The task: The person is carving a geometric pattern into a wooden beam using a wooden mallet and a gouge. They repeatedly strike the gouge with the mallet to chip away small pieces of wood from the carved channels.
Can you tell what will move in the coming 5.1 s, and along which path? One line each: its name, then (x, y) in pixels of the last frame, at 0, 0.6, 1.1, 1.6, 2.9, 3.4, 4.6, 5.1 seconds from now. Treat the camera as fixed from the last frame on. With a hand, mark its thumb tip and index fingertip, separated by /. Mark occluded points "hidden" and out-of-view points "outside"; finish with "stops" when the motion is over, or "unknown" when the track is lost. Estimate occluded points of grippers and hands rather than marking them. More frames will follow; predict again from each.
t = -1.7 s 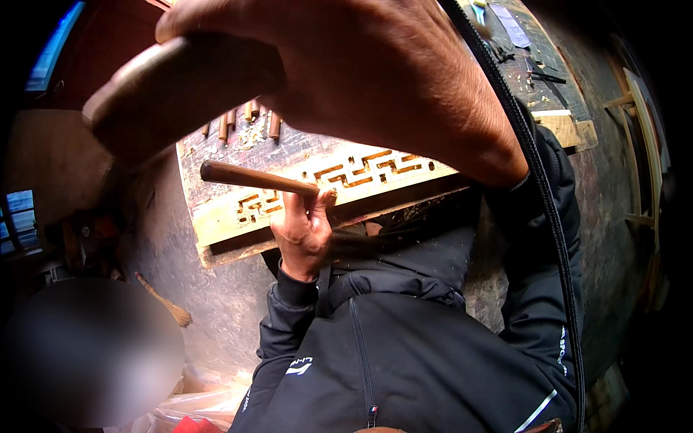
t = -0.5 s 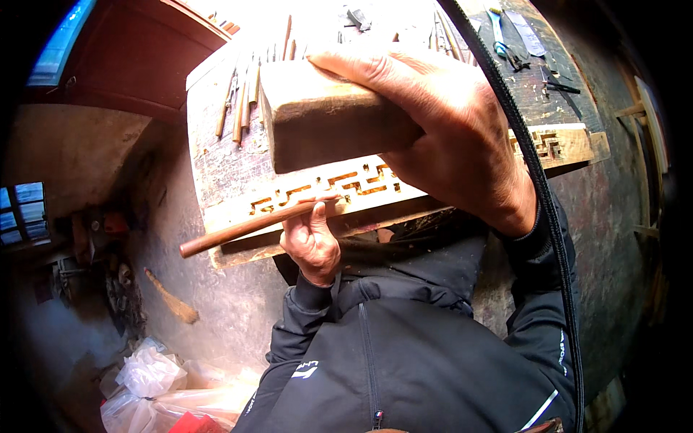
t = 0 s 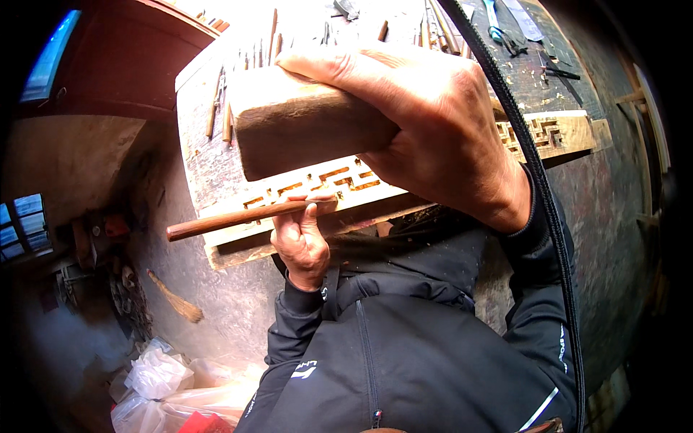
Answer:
wooden mallet: (319, 121) (315, 128) (187, 181) (142, 128) (293, 109) (282, 126) (146, 145) (380, 100)
wooden-handled gouge: (254, 214) (256, 208) (263, 187) (273, 194) (255, 202) (256, 202) (280, 194) (258, 212)
left hand: (309, 203)/(302, 192) (314, 202)/(309, 192) (315, 198)/(313, 181) (327, 198)/(323, 189) (316, 200)/(306, 187) (315, 199)/(304, 188) (332, 197)/(326, 189) (318, 194)/(318, 191)
right hand: (356, 116)/(302, 64) (348, 113)/(300, 76) (258, 197)/(160, 185) (291, 115)/(218, 78) (315, 123)/(277, 72) (309, 132)/(263, 80) (209, 81)/(187, 45) (396, 116)/(375, 53)

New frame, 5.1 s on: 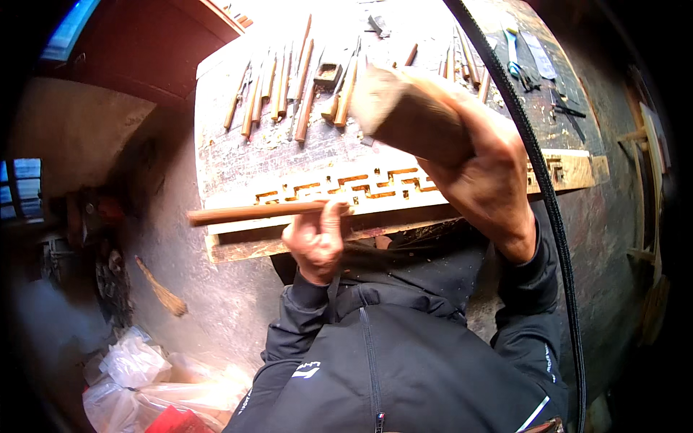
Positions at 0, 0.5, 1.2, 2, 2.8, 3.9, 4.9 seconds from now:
wooden mallet: (414, 119) (435, 163) (432, 163) (417, 128) (387, 114) (357, 121) (511, 187)
wooden-handled gouge: (271, 211) (273, 220) (277, 204) (299, 161) (336, 153) (355, 180) (228, 180)
carved wooden beam: (401, 186) (380, 191) (381, 190) (380, 192) (380, 192) (380, 192) (385, 201)
left hand: (333, 201)/(332, 198) (342, 206)/(332, 202) (344, 202)/(337, 199) (348, 192)/(341, 188) (360, 191)/(347, 188) (365, 196)/(353, 192) (267, 195)/(270, 195)
right hand: (423, 135)/(418, 76) (424, 188)/(436, 150) (421, 189)/(432, 153) (404, 169)/(415, 107) (384, 153)/(382, 76) (425, 105)/(361, 49) (486, 198)/(507, 178)

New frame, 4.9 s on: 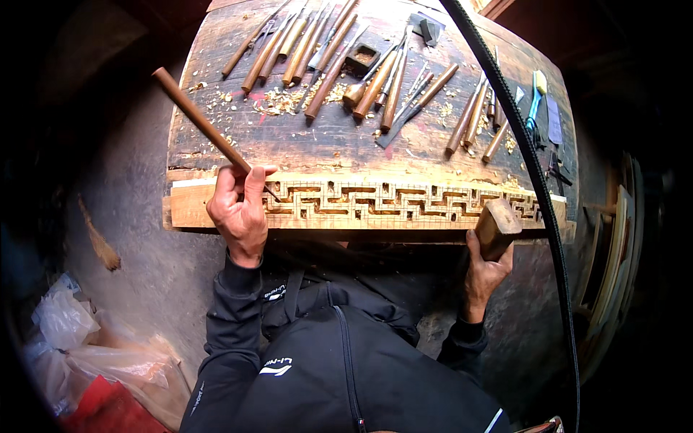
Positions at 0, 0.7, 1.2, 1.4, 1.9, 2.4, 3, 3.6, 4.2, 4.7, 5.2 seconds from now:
wooden mallet: (497, 227) (491, 225) (488, 224) (488, 224) (479, 218) (479, 147) (455, 179) (444, 187) stops
wooden-handled gouge: (214, 135) (258, 193) (258, 190) (258, 190) (261, 196) (313, 164) (262, 217) (260, 220) (259, 211) (260, 209) (266, 211)
carved wooden beam: (374, 204) (389, 202) stops
left hand: (257, 166)/(257, 166) (338, 202)/(328, 184) (336, 208)/(326, 196) (335, 206)/(327, 193) (338, 209)/(328, 194) (352, 202)/(342, 195) (334, 216)/(334, 208) (336, 214)/(335, 209) stops
right hand: (472, 230)/(495, 218) (465, 226)/(490, 218) (463, 226)/(490, 216) (463, 226)/(492, 215) (461, 225)/(496, 202) (478, 163)/(524, 111) (455, 194)/(473, 154) (444, 201)/(462, 167) stops

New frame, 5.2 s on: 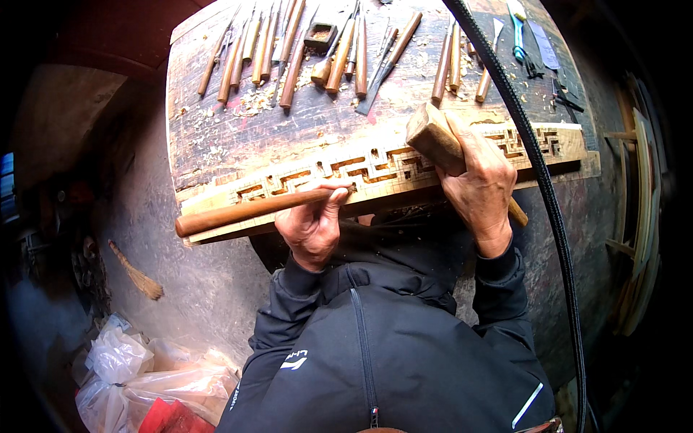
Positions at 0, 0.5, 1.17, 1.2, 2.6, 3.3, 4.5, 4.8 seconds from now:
wooden mallet: (439, 140) (437, 140) (436, 140) (436, 140) (444, 127) (448, 104) (429, 125) (430, 125)
wooden-handled gouge: (265, 206) (259, 196) (248, 183) (248, 185) (334, 190) (290, 183) (272, 160) (274, 159)
left hand: (337, 190)/(334, 186) (339, 186)/(337, 183) (327, 183)/(316, 171) (327, 184)/(313, 171) (352, 191)/(350, 181) (343, 190)/(341, 184) (334, 184)/(335, 174) (335, 184)/(334, 174)
right hand: (445, 156)/(449, 112) (444, 156)/(449, 113) (445, 157)/(451, 115) (445, 157)/(451, 115) (443, 146)/(456, 91) (448, 124)/(452, 50) (430, 144)/(438, 76) (429, 146)/(437, 78)

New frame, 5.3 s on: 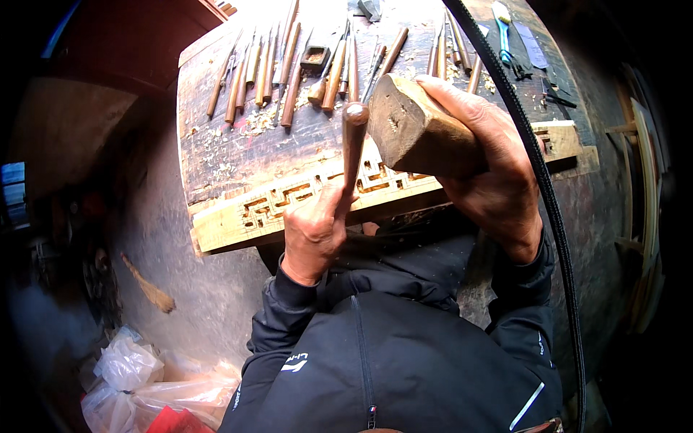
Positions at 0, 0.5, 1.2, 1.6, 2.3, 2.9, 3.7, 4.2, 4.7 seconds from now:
wooden mallet: (424, 130) (416, 115) (444, 108) (426, 117) (411, 121) (304, 82) (214, 50) (427, 120) (428, 146)
wooden-handled gouge: (353, 152) (348, 177) (250, 188) (268, 179) (271, 166) (289, 157) (293, 177) (275, 243) (260, 228)
left hand: (350, 195)/(348, 187) (350, 198)/(347, 193) (317, 187)/(315, 180) (332, 195)/(326, 184) (332, 194)/(328, 182) (335, 194)/(331, 181) (339, 197)/(338, 187) (336, 206)/(331, 202) (331, 206)/(322, 199)
right hand: (425, 151)/(431, 82) (448, 116)/(427, 45) (435, 138)/(458, 58) (435, 139)/(439, 66) (427, 134)/(424, 61) (335, 43)/outside (319, 69)/(303, 34) (449, 133)/(440, 78) (437, 158)/(437, 110)

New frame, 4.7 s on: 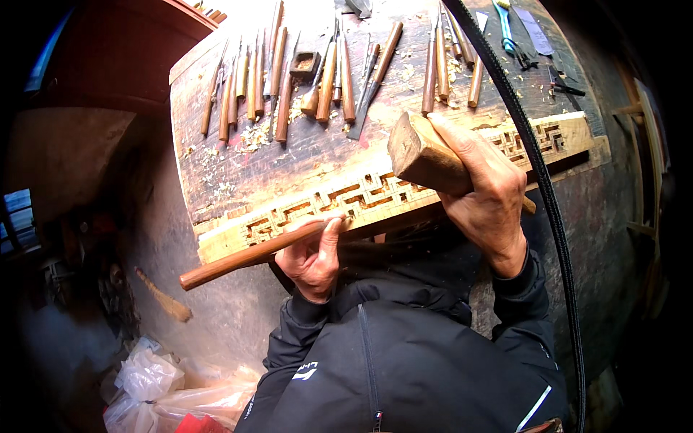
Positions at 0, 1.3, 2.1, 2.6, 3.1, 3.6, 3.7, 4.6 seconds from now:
wooden mallet: (431, 157) (231, 216) (418, 173) (426, 174) (435, 168) stops
wooden-handled gouge: (263, 250) (292, 227) (290, 303) (251, 247) (249, 220) (261, 256) (276, 275) (340, 301)
left hand: (334, 222)/(325, 216) (340, 219)/(339, 215) (324, 228)/(309, 231) (321, 220)/(306, 216) (308, 210)/(295, 196) (328, 226)/(309, 219) (337, 231)/(317, 226) (356, 238)/(341, 243)
right hand: (441, 167)/(438, 117) (317, 172)/(268, 123) (447, 175)/(426, 123) (441, 191)/(432, 134) (444, 183)/(440, 133) stops

